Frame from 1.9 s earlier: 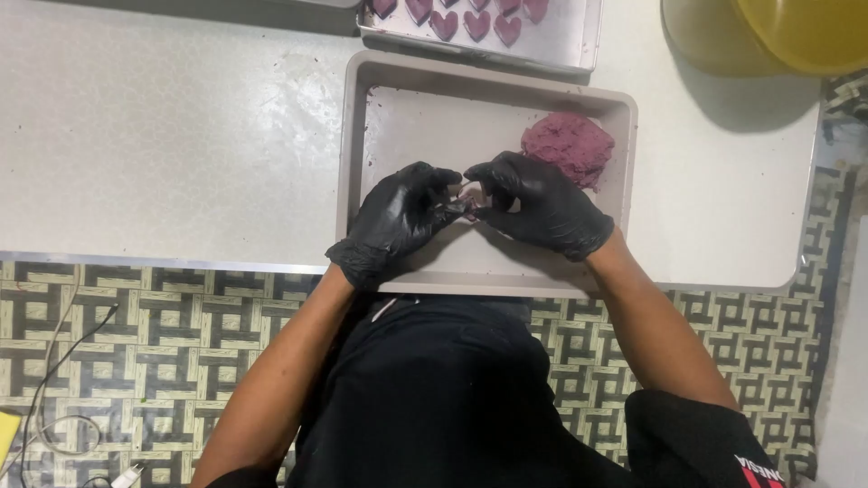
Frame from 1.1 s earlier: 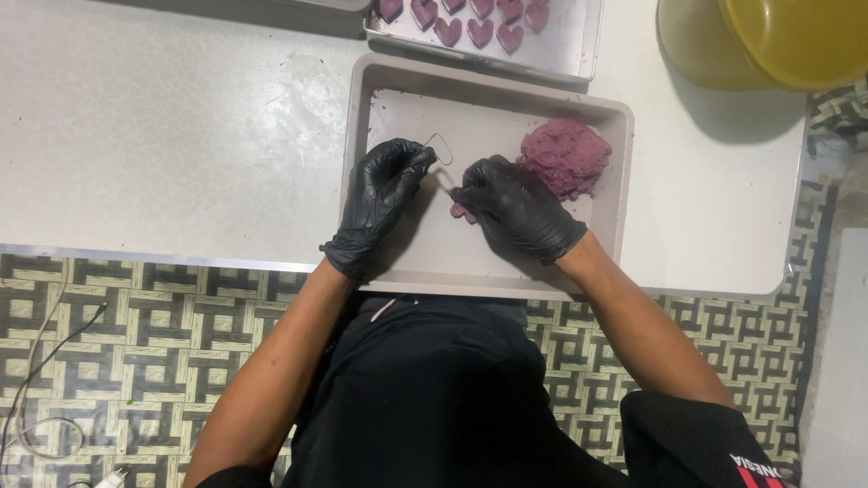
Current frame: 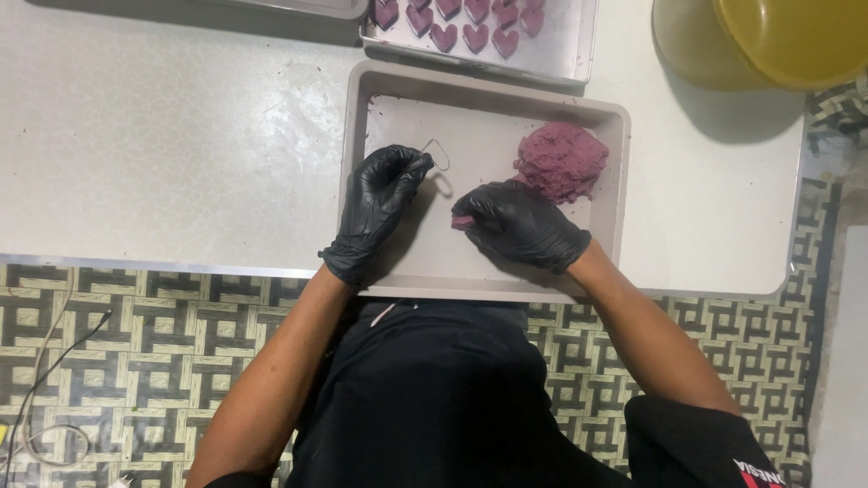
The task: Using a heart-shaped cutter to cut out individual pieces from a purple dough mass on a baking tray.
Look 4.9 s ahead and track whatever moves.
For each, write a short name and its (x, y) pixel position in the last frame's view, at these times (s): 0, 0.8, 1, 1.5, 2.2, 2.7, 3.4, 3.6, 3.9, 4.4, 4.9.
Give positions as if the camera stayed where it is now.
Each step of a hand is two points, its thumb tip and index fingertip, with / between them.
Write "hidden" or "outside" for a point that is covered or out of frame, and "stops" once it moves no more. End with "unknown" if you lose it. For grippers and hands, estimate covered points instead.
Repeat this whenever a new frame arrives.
heart-shaped metal cutter: (435, 156) (432, 149) (429, 148) (430, 150) (435, 152) (454, 185) (451, 200) (452, 199) (451, 199) (445, 199) (443, 201)
purple dough heart: (462, 221) (548, 43) (542, 37) (525, 46) (533, 49) stops
left hand: (438, 153)/(440, 162) (421, 152)/(430, 172) (422, 150)/(431, 177) (418, 152)/(427, 173) (436, 155)/(437, 160) (448, 186)/(444, 191) (441, 200)/(443, 197) (454, 213)/(442, 188) (445, 214)/(442, 193) (444, 216)/(440, 202) (440, 215)/(439, 206)
right hand: (469, 228)/(462, 222) (555, 36)/(548, 24) (542, 43)/(541, 29) (531, 49)/(534, 39) (484, 186)/(477, 168) (523, 190)/(520, 175) (504, 201)/(498, 184) (476, 203)/(473, 181) (457, 194)/(456, 176) (449, 200)/(442, 190) (455, 204)/(444, 199)

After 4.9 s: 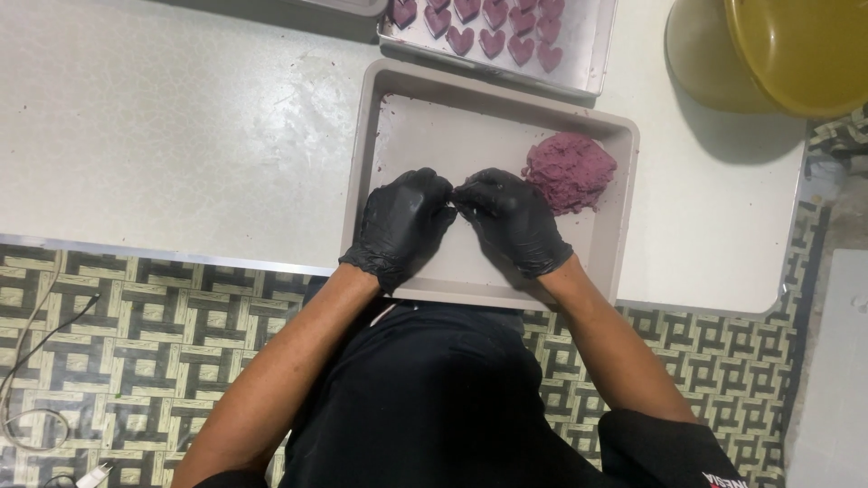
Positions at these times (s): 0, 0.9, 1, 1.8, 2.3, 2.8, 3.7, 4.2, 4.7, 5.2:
left hand: (449, 217)/(448, 207) (458, 205)/(464, 201) (459, 207)/(463, 202) (457, 204)/(462, 205) (456, 206)/(460, 209) (457, 207)/(453, 213) (479, 256)/(460, 196) (479, 263)/(464, 206) (458, 251)/(437, 198) (478, 259)/(465, 197)
right hand: (464, 206)/(455, 201) (462, 216)/(459, 189) (464, 208)/(460, 189) (467, 205)/(461, 194) (471, 206)/(460, 195) (465, 221)/(466, 205) (476, 209)/(472, 199) (485, 224)/(475, 205) (483, 209)/(484, 184) (479, 227)/(476, 207)

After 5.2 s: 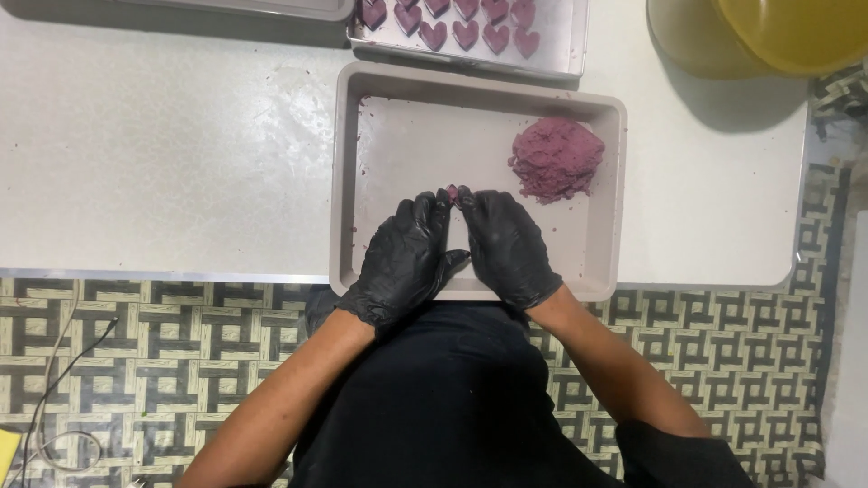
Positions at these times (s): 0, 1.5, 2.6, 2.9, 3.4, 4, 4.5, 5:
right hand: (468, 223)/(462, 203) (468, 198)/(461, 188) (456, 198)/(454, 189) (439, 199)/(443, 189) (451, 192)/(458, 188) (452, 172)/(455, 189) (453, 182)/(457, 192) (459, 181)/(458, 192)

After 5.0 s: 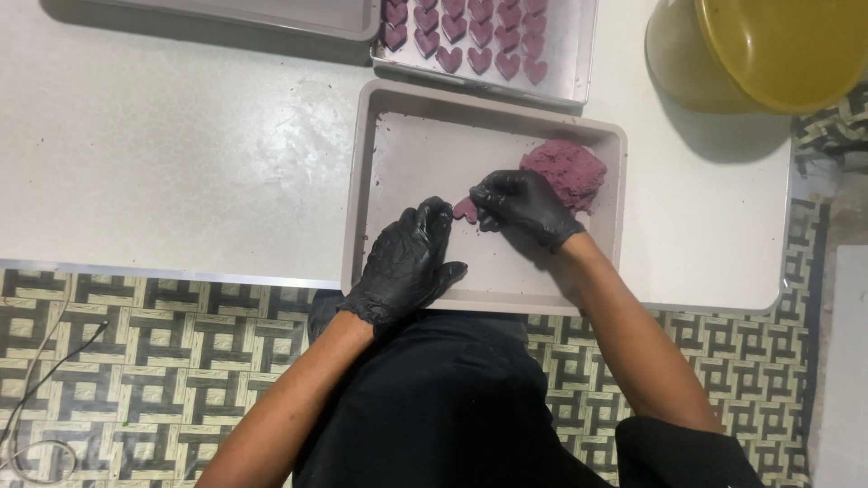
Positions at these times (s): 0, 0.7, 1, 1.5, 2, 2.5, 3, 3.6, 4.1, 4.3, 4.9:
left hand: (466, 267)/(451, 208) (465, 263)/(458, 204) (467, 258)/(455, 202) (467, 256)/(455, 201) (467, 255)/(457, 187) (475, 226)/(461, 217) (464, 240)/(467, 201) (450, 255)/(451, 209) (458, 261)/(451, 212) (462, 265)/(450, 216) (448, 253)/(447, 216)
right hand: (471, 195)/(468, 205) (482, 221)/(480, 201) (480, 239)/(480, 209) (481, 211)/(474, 207) (558, 209)/(564, 197) (523, 177)/(531, 152) (480, 217)/(476, 207) (460, 218)/(454, 201) (459, 222)/(456, 217) (474, 211)/(466, 199) (451, 221)/(451, 200)

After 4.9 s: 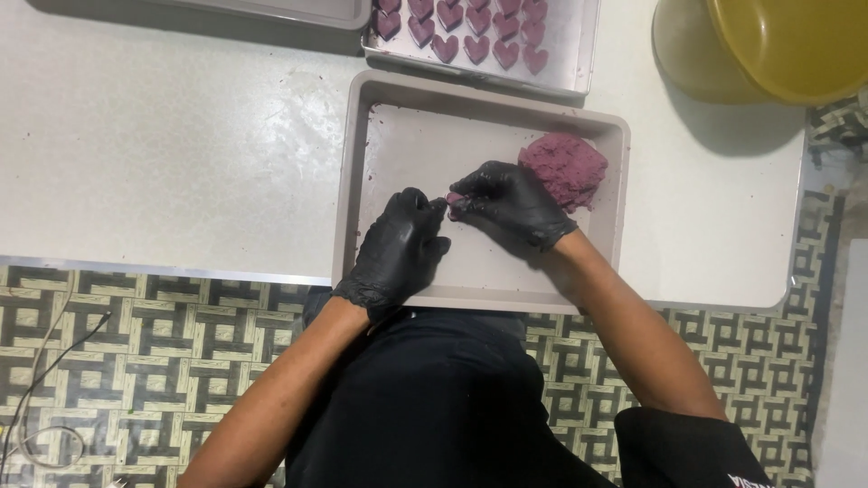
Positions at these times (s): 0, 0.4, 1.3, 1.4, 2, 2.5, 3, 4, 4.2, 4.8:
left hand: (443, 249)/(442, 211) (446, 248)/(447, 195) (470, 267)/(458, 200) (459, 260)/(442, 209) (485, 281)/(457, 213) (476, 277)/(461, 209) (463, 278)/(451, 214) (449, 263)/(449, 214) (443, 252)/(444, 213) (444, 236)/(454, 179)
right hand: (445, 217)/(445, 196) (452, 217)/(453, 194) (451, 210)/(450, 195) (453, 217)/(452, 194) (450, 206)/(448, 184) (442, 203)/(439, 193) (441, 180)/(446, 194) (438, 224)/(450, 193) (436, 217)/(452, 195) (452, 220)/(460, 191)

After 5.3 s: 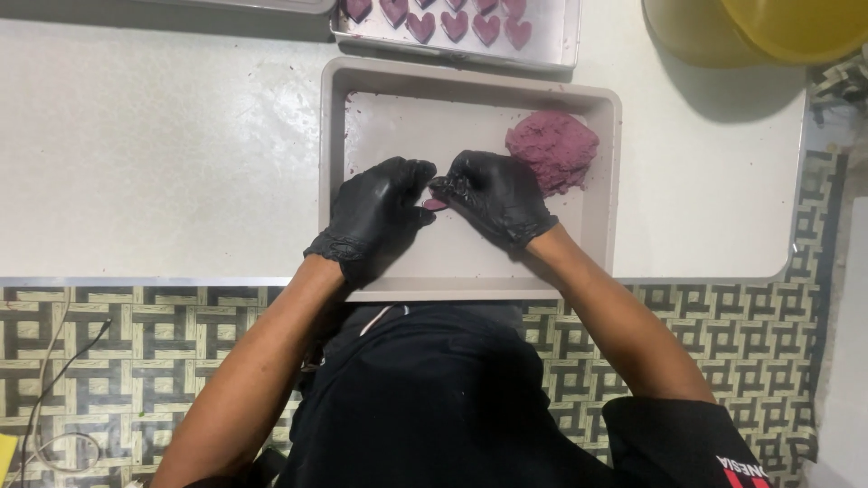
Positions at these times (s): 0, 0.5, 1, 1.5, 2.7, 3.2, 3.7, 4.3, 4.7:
heart-shaped metal cutter: (435, 201) (436, 200) (439, 202) (437, 202) (436, 201) (404, 148) (405, 150) stops
left hand: (434, 218)/(433, 188) (435, 219)/(436, 195) (435, 218)/(441, 199) (439, 212)/(435, 206) (435, 213)/(433, 204) (427, 155)/(405, 131) (419, 153)/(395, 133) stops
right hand: (441, 190)/(445, 188) (452, 213)/(452, 200) (451, 206)/(456, 205) (451, 208)/(457, 205) (444, 210)/(450, 204) (456, 178)/(457, 166) (416, 195)/(418, 200) (441, 193)/(440, 176) (450, 228)/(433, 199)

